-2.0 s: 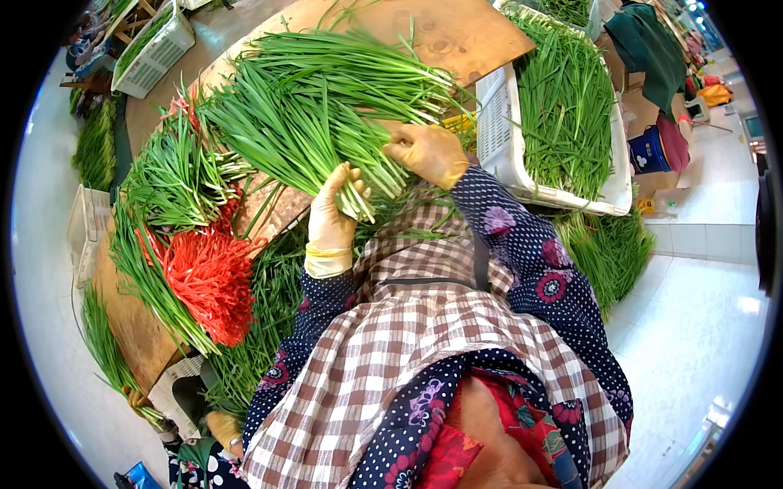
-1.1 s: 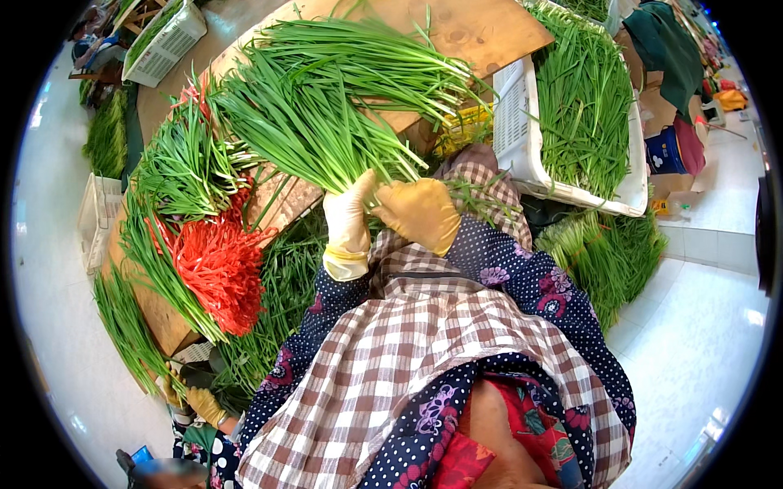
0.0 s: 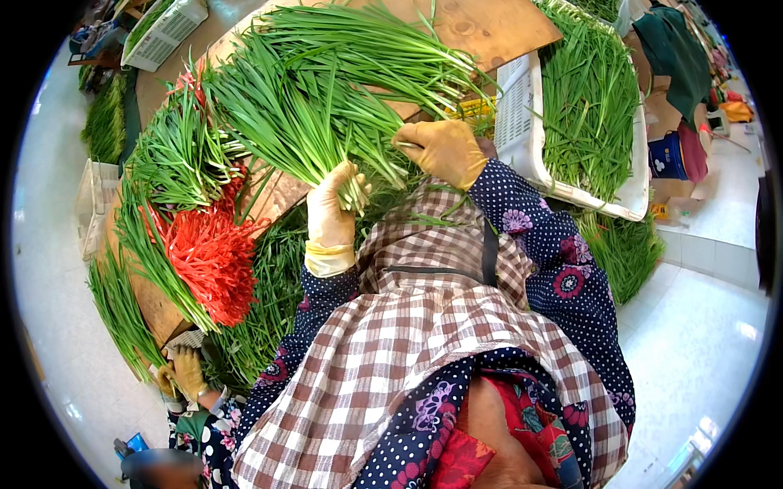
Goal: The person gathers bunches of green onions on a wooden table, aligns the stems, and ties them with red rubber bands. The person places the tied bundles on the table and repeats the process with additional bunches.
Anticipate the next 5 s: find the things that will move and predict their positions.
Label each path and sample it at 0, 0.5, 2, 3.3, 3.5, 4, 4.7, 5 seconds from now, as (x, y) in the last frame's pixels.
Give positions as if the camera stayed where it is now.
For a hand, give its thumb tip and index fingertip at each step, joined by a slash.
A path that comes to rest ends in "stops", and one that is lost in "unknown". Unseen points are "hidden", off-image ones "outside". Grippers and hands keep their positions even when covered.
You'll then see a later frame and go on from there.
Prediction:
bunch of green onions: (291, 125) (291, 125) (294, 127) (286, 126) (276, 122) (276, 125) (300, 141) (323, 155)
left hand: (342, 166)/(349, 165) (354, 170)/(357, 168) (347, 162)/(353, 159) (335, 163)/(347, 156) (321, 162)/(336, 154) (325, 168)/(338, 159) (393, 216)/(401, 215) (360, 195)/(379, 173)
right hand: (401, 147)/(403, 140) (399, 152)/(386, 145) (377, 196)/(387, 203) (504, 108)/(482, 117) (635, 114)/(599, 105) (437, 169)/(444, 160) (306, 168)/(305, 179) (359, 215)/(346, 197)

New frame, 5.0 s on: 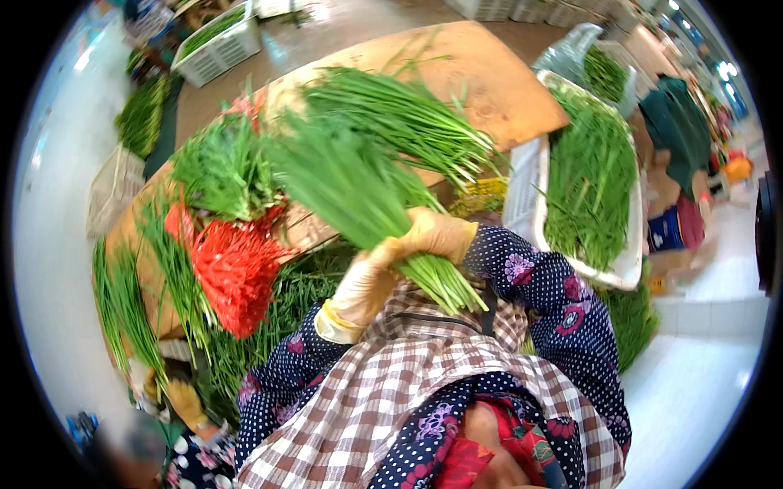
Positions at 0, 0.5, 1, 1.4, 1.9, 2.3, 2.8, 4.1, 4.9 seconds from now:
bunch of green onions: (361, 202) (365, 109) (530, 6) (505, 10) (356, 104) (135, 265) (137, 279) (315, 9) (443, 91)
thin red tie band: hidden hidden hidden hidden hidden hidden (215, 242) (445, 26) (491, 73)
left hand: (389, 240)/(404, 227) (427, 124)/(407, 85) (531, 25)/(522, 7) (532, 24)/(512, 7) (379, 16)/(370, 11) (137, 230)/(145, 194) (154, 271)/(152, 240) outside (446, 61)/(445, 65)
right hand: (385, 257)/(374, 242) (438, 239)/(418, 185) (496, 53)/(493, 26) (482, 50)/(480, 33) (335, 81)/(336, 69) (235, 237)/(232, 214) (228, 242)/(236, 233) (458, 62)/(457, 62) (494, 107)/(494, 108)

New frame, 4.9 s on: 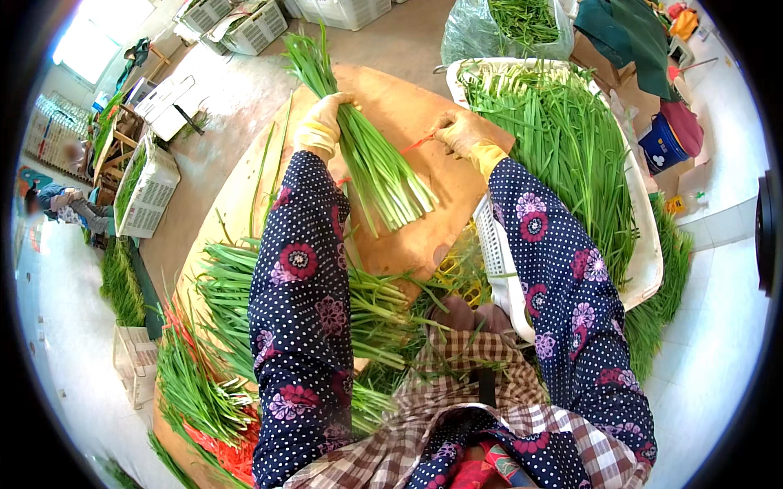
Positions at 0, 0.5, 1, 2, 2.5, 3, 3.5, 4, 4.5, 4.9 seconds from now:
bunch of green onions: (361, 144) (367, 137) (371, 127) (377, 141) stops
bunch of green onions: (300, 300) (300, 300) (300, 300) (313, 273) (319, 303) (319, 300) (216, 310) (202, 281) (219, 291) (223, 310)
thin red tie band: (391, 155) (412, 141) (426, 125) (339, 248) stops
left hand: (349, 92)/(350, 99) (351, 90)/(343, 96) (354, 88)/(318, 86) (310, 410)/(291, 394) (320, 367)/(300, 352) (308, 318)/(294, 307) (247, 383)/(222, 352) (224, 353)/(186, 317) (178, 316)/(154, 300) (162, 327)/(145, 308)
right hand: (435, 132)/(436, 133) (441, 124)/(442, 125) (447, 110)/(448, 111) (375, 230)/(376, 212) (369, 309)/(363, 269) (317, 339)/(309, 302) (273, 405)/(230, 340) (249, 359)/(195, 274) (255, 360)/(214, 304) (346, 341)/(322, 295)

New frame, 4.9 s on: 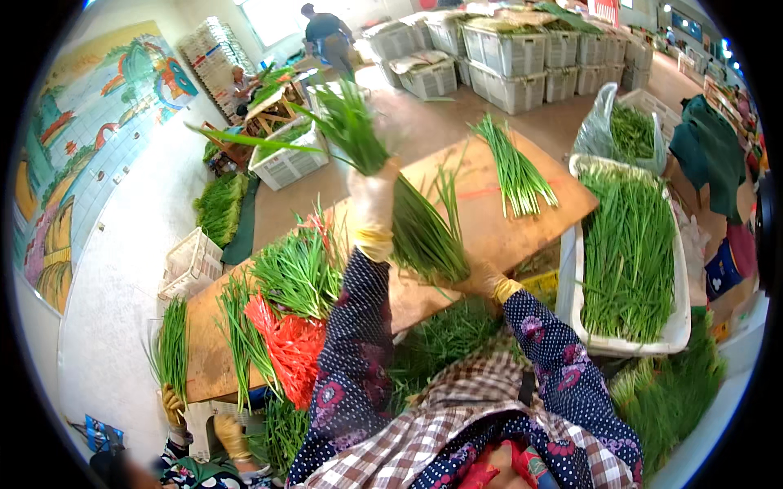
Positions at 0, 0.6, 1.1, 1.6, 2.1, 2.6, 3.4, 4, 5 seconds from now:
bunch of green onions: (398, 202) (342, 273) (346, 280) (353, 282) (375, 287) (381, 290) (389, 279) (423, 266) (411, 277)
left hand: (397, 156)/(386, 147) (230, 260)/(236, 225) (247, 252)/(257, 231) (262, 245)/(273, 227) (282, 236)/(295, 222) (325, 211)/(335, 214) (337, 189)/(343, 195) (393, 196)/(392, 202) (387, 210)/(385, 216)
right hand: (445, 284)/(446, 247) (443, 361)/(457, 348) (460, 314)/(454, 285) (457, 370)/(447, 339) (473, 346)/(463, 350) (483, 312)/(473, 316) (460, 353)/(454, 344) (527, 293)/(518, 298) (475, 312)/(468, 301)

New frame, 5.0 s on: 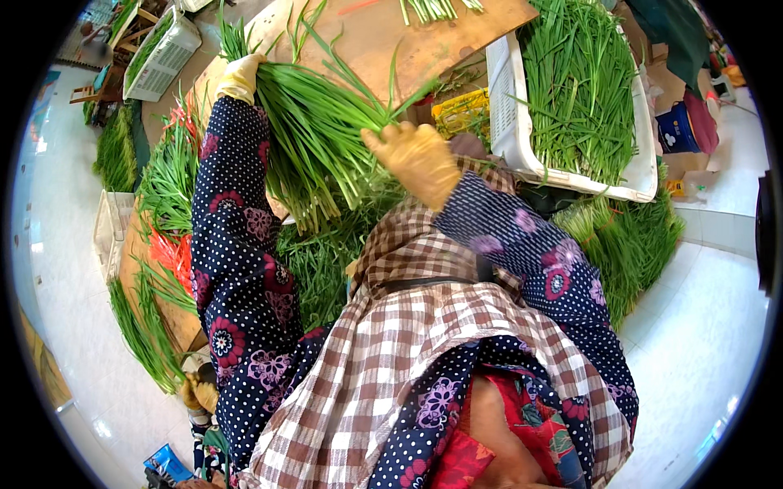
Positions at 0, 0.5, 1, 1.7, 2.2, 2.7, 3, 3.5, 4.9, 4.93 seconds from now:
bunch of green onions: (316, 122) (321, 120) (316, 119) (320, 116) (316, 113) (321, 107) (324, 94) (331, 92) (352, 95) (350, 95)
left hand: (267, 54)/(266, 62) (265, 56)/(268, 63) (260, 55)/(264, 64) (259, 55)/(263, 64) (257, 53)/(261, 61) (256, 52)/(262, 59) (249, 54)/(258, 59) (256, 49)/(265, 55) (265, 59)/(277, 63) (267, 59)/(278, 62)
right hand: (399, 148)/(385, 135) (431, 160)/(419, 144) (441, 171)/(427, 154) (435, 155)/(424, 147) (418, 144)/(408, 149) (437, 133)/(419, 135) (482, 133)/(472, 127) (455, 136)/(442, 133) (386, 155)/(388, 171) (389, 157)/(389, 172)

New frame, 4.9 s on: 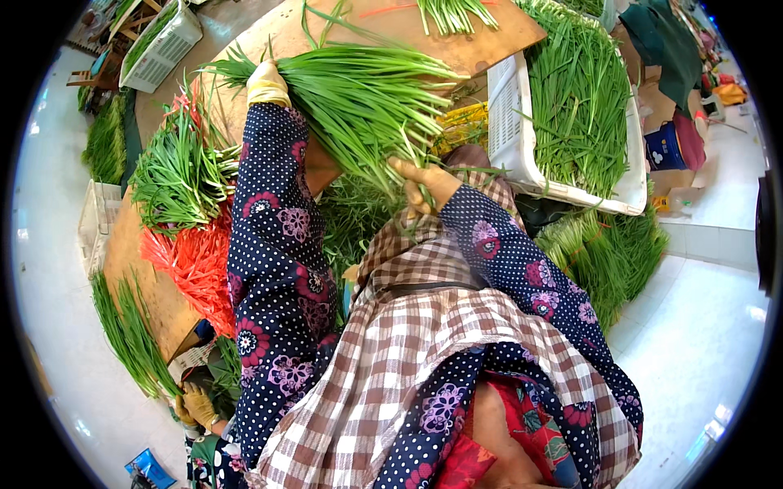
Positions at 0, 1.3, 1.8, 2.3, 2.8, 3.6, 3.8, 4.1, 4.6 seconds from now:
bunch of green onions: (355, 100) (365, 100) (360, 98) (348, 97) (330, 87) (323, 82) (328, 83) (324, 85) (329, 97)
left hand: (276, 55)/(287, 60) (287, 68)/(287, 64) (285, 64)/(285, 61) (270, 57)/(286, 55) (252, 57)/(263, 56) (250, 39)/(260, 42) (249, 42)/(259, 45) (244, 44)/(252, 45) (250, 43)/(261, 42)
right hand: (400, 165)/(396, 180) (463, 179)/(451, 182) (440, 198)/(432, 184) (453, 179)/(448, 167) (488, 161)/(479, 154) (424, 136)/(410, 141) (466, 151)/(455, 155) (416, 144)/(405, 139) (402, 138)/(398, 131)

